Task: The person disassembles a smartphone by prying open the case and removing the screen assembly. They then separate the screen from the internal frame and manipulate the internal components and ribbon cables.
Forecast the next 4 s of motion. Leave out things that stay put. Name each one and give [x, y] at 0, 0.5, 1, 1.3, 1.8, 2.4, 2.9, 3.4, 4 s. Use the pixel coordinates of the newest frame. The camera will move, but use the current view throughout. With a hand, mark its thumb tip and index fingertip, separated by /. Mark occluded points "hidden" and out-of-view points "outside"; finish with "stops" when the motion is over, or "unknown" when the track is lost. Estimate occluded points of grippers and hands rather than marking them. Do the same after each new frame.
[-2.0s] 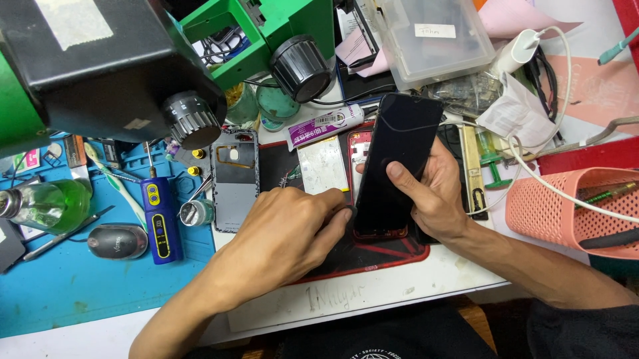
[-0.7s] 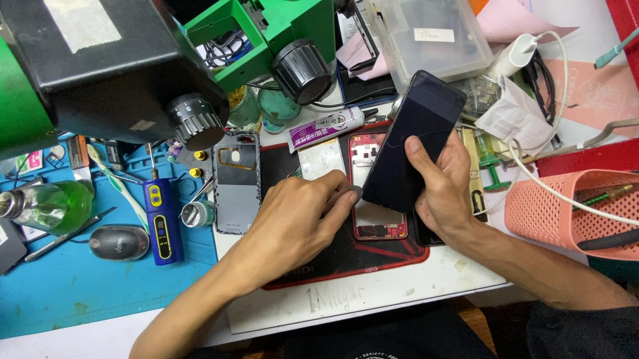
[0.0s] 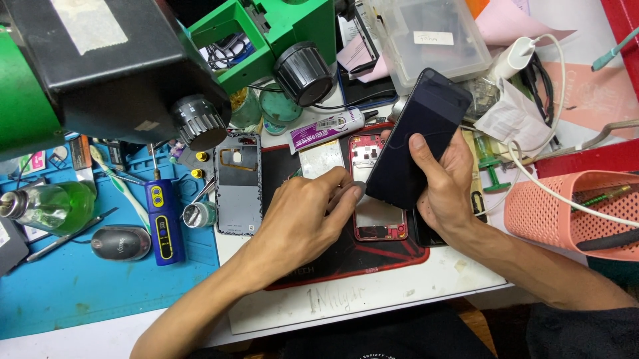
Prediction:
black phone screen assembly: [417, 139] [418, 140] [409, 152] [416, 148] [416, 147] [405, 158] [402, 169] stops
thin metal pry tool: [356, 189] [357, 195] [356, 192] [343, 165] [352, 181] [334, 163] [359, 193] [358, 192] hidden
left hand: [356, 189]/[342, 203] [354, 199]/[344, 206] [351, 197]/[342, 203] [366, 196]/[354, 164] [357, 203]/[356, 182] [342, 174]/[331, 174] [352, 199]/[342, 205] [352, 199]/[341, 199] [355, 195]/[337, 205]
right hand: [412, 136]/[415, 117] [415, 138]/[414, 117] [403, 157]/[406, 129] [410, 151]/[415, 128] [407, 152]/[424, 112] [398, 161]/[401, 129] [397, 178]/[396, 145] [392, 177]/[395, 143] [388, 173]/[397, 134]

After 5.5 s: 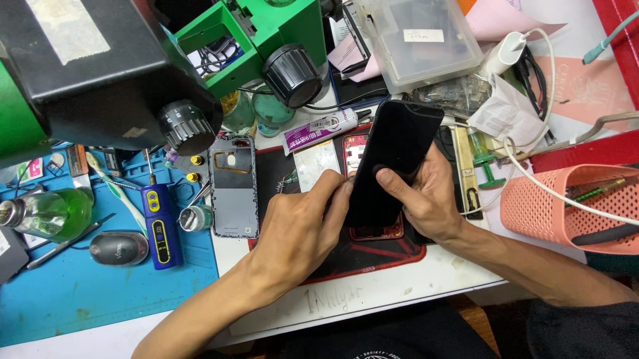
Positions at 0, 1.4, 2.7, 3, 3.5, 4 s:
black phone screen assembly: [393, 166] [389, 170] [390, 176] [387, 175] [382, 183] [379, 187]
left hand: [348, 190]/[342, 190] [345, 185]/[345, 194] [348, 192]/[350, 204] [344, 188]/[345, 196] stops
right hand: [380, 173]/[390, 139] [381, 171]/[386, 141] [381, 184]/[385, 158] [381, 185]/[384, 161] [371, 195]/[375, 169] [367, 202]/[372, 176]

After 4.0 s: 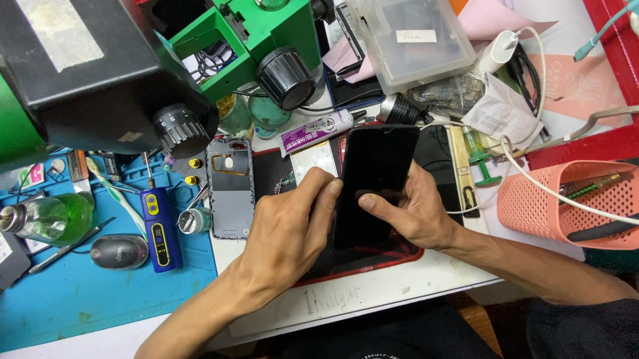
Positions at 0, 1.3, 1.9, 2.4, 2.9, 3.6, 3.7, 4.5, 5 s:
black phone screen assembly: [374, 186] [365, 202] [367, 204] [368, 203] [357, 211] [348, 230] [350, 235] [344, 232] [356, 239]
left hand: [334, 186]/[337, 200] [324, 180]/[331, 190] [325, 190]/[331, 203] [320, 190]/[310, 193] [260, 213]/[302, 202] [278, 240]/[295, 245] [287, 244]/[297, 252] [283, 255]/[297, 256] [314, 247]/[307, 252]
right hand: [362, 201]/[367, 175] [357, 214]/[356, 192] [359, 216]/[357, 193] [357, 218]/[356, 193] [347, 228]/[353, 226] [360, 234]/[346, 223] [362, 234]/[345, 227] [385, 211]/[388, 201] [335, 256]/[367, 243]

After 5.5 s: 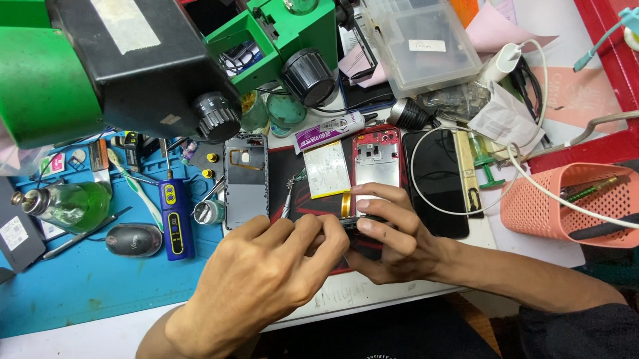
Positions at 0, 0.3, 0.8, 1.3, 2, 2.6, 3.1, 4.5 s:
black phone screen assembly: [359, 225] [357, 222] [351, 209] [351, 211] [358, 212] [358, 210] [359, 200] [379, 183]
left hand: [320, 224]/[325, 225] [314, 222]/[323, 224] [300, 204]/[314, 205] [298, 203]/[315, 206] [308, 218]/[320, 218] [321, 220]/[310, 220] [304, 203]/[298, 221] [319, 234]/[325, 235]
right hand: [341, 246]/[367, 229] [337, 248]/[366, 223] [333, 234]/[356, 204] [335, 237]/[359, 207] [330, 235]/[368, 208] [335, 228]/[373, 199] [342, 212]/[390, 169] [365, 176]/[409, 141]

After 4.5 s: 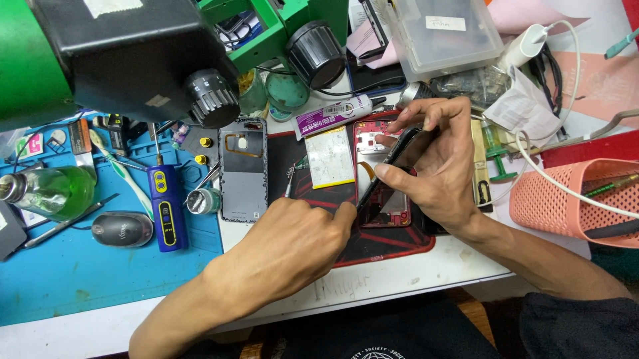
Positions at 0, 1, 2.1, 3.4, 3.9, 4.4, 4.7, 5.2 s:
black phone screen assembly: [393, 175] [391, 172] [387, 183] [391, 192] [385, 195] [384, 201] [380, 210] [377, 209]
thin metal pry tool: hidden hidden [355, 208] [366, 218] [373, 214] [370, 229] [365, 229] [357, 229]
left hand: [325, 227]/[331, 228] [337, 210]/[351, 203] [343, 215]/[331, 217] [380, 235]/[361, 210] [374, 215]/[365, 208] [355, 224]/[362, 224] [343, 222]/[355, 231] [337, 219]/[346, 224]
right hand: [378, 166]/[429, 129] [379, 181]/[423, 133] [385, 176]/[425, 131] [366, 232]/[411, 194] [364, 215]/[396, 195] [409, 220]/[389, 214] [403, 224]/[387, 216] [432, 223]/[390, 212]

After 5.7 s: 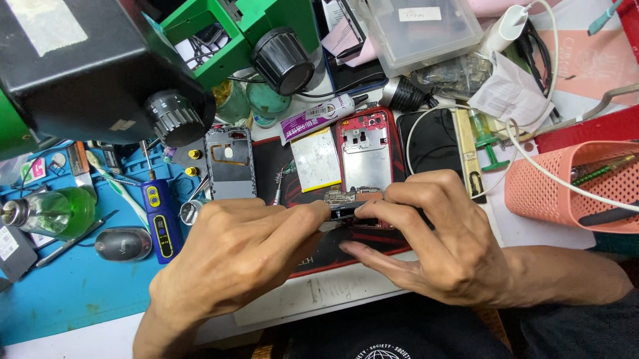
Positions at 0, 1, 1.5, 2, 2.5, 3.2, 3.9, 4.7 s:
black phone screen assembly: [351, 209] [362, 213] [357, 218] [360, 224] [362, 226] [348, 213] [340, 213] [340, 208]
thin metal pry tool: [329, 226] [340, 235] [346, 240] hidden hidden hidden [318, 241] hidden
red phone frame with silver plate: [366, 169] [384, 185] [377, 178] stops
left hand: [321, 224]/[325, 214] [331, 221]/[335, 209] [320, 220]/[335, 218] [322, 227]/[336, 234] [321, 232]/[339, 240] [326, 228]/[318, 213] [316, 251]/[317, 183] [302, 216]/[291, 244]
right hand: [339, 244]/[363, 203] [411, 207]/[389, 190] [397, 244]/[355, 226] [389, 226]/[353, 233] [389, 226]/[356, 232] [343, 218]/[348, 206] [361, 210]/[357, 205] [352, 201]/[365, 190]

